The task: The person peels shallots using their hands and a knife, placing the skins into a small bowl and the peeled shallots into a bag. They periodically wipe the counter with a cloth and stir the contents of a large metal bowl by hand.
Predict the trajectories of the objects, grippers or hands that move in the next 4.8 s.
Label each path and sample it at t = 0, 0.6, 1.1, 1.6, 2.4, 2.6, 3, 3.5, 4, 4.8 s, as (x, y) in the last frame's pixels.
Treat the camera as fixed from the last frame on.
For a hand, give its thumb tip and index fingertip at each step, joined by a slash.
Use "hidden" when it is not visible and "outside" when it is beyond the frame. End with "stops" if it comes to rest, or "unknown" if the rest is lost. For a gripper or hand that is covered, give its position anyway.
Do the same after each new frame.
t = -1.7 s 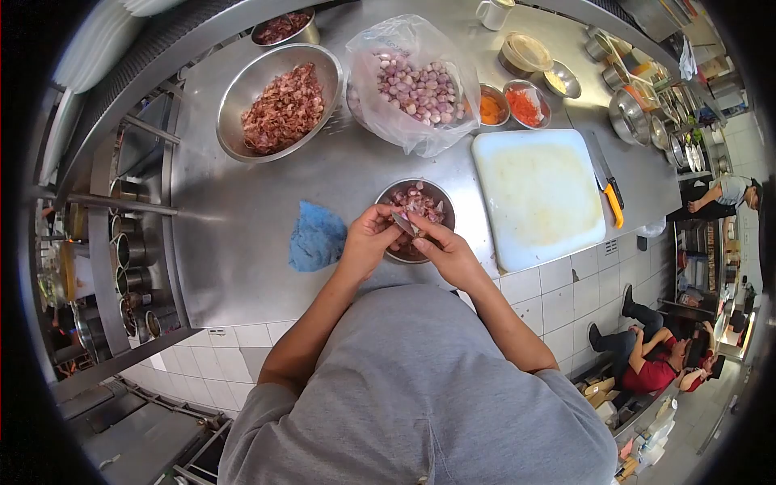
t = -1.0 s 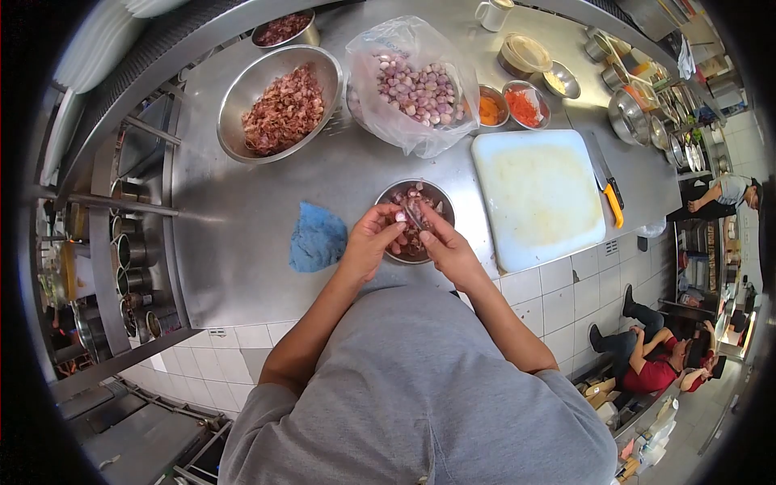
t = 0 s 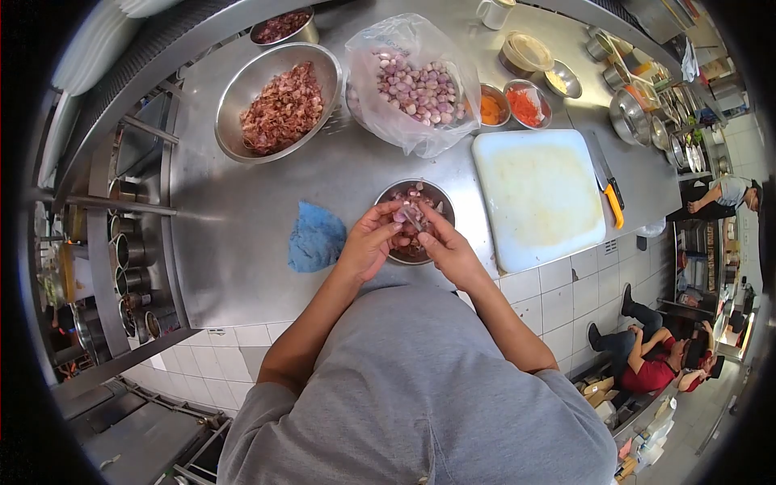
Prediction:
right hand: (422, 235)/(423, 203) (419, 237)/(413, 213) (426, 234)/(416, 218) (428, 231)/(419, 212) (426, 233)/(417, 214) (426, 232)/(418, 213) (426, 232)/(426, 203) (424, 236)/(426, 201) (414, 246)/(407, 215) (426, 232)/(419, 211)

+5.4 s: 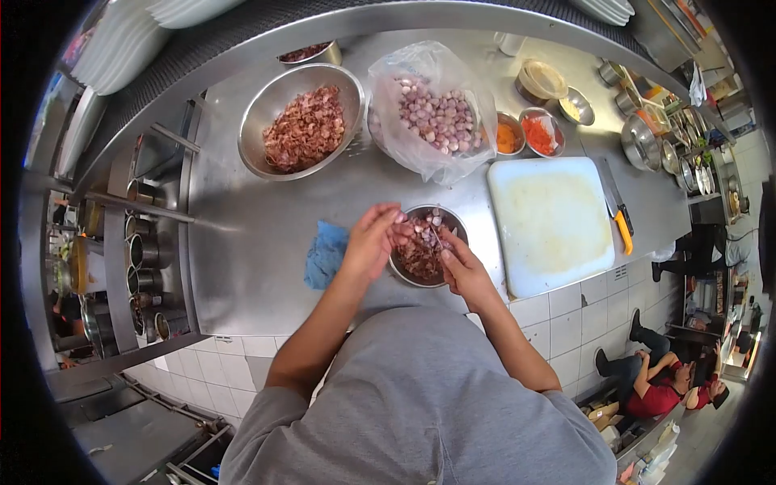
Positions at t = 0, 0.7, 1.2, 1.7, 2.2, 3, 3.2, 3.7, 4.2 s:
small paring knife: (440, 240) (437, 245) (427, 242) (434, 235) (409, 236) (418, 247) (416, 243) (415, 244) (425, 238)
small purple shallot: hidden hidden hidden hidden (398, 225) (413, 243) (410, 241) (410, 245) (418, 238)
left hand: (391, 213)/(397, 205) (364, 169)/(363, 161) (309, 134)/(309, 132) (309, 135)/(307, 125) (392, 229)/(394, 212) (413, 253)/(409, 235) (412, 250)/(408, 233) (415, 252)/(412, 238) (412, 245)/(417, 230)
right hand: (444, 253)/(441, 232) (442, 266)/(439, 246) (430, 258)/(427, 239) (441, 255)/(437, 236) (423, 258)/(419, 228) (429, 268)/(425, 241) (424, 262)/(423, 239) (426, 265)/(426, 245) (433, 252)/(428, 243)

